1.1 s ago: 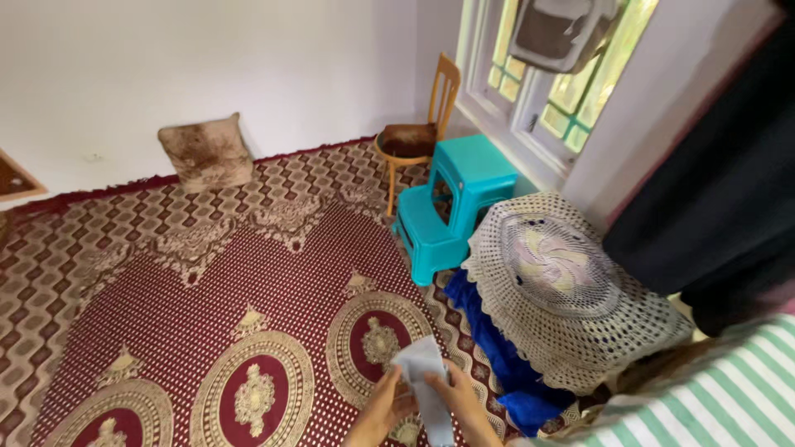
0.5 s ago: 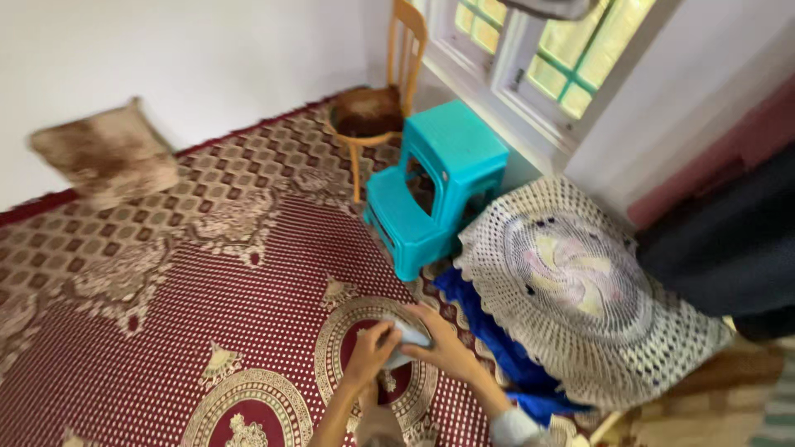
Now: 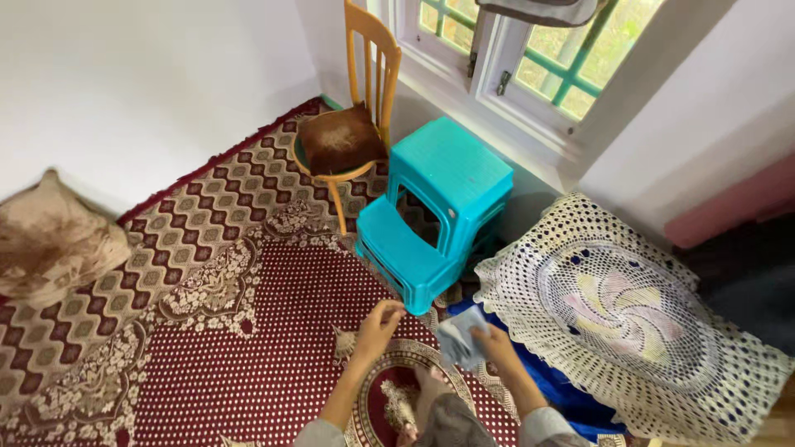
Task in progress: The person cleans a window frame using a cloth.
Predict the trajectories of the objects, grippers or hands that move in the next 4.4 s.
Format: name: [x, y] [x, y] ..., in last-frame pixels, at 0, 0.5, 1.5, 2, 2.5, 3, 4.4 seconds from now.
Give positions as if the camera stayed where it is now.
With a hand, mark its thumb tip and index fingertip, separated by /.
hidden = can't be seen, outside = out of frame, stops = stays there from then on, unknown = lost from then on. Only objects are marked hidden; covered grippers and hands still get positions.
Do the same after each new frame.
light blue-gray cloth: [462, 338] [467, 247] outside outside outside outside [635, 96]
left hand: [400, 313]/[403, 307] [388, 224]/[393, 225] outside outside outside outside [520, 123]/[529, 118]
right hand: [475, 326]/[468, 327] [483, 229]/[473, 232] outside outside outside outside [617, 117]/[626, 97]

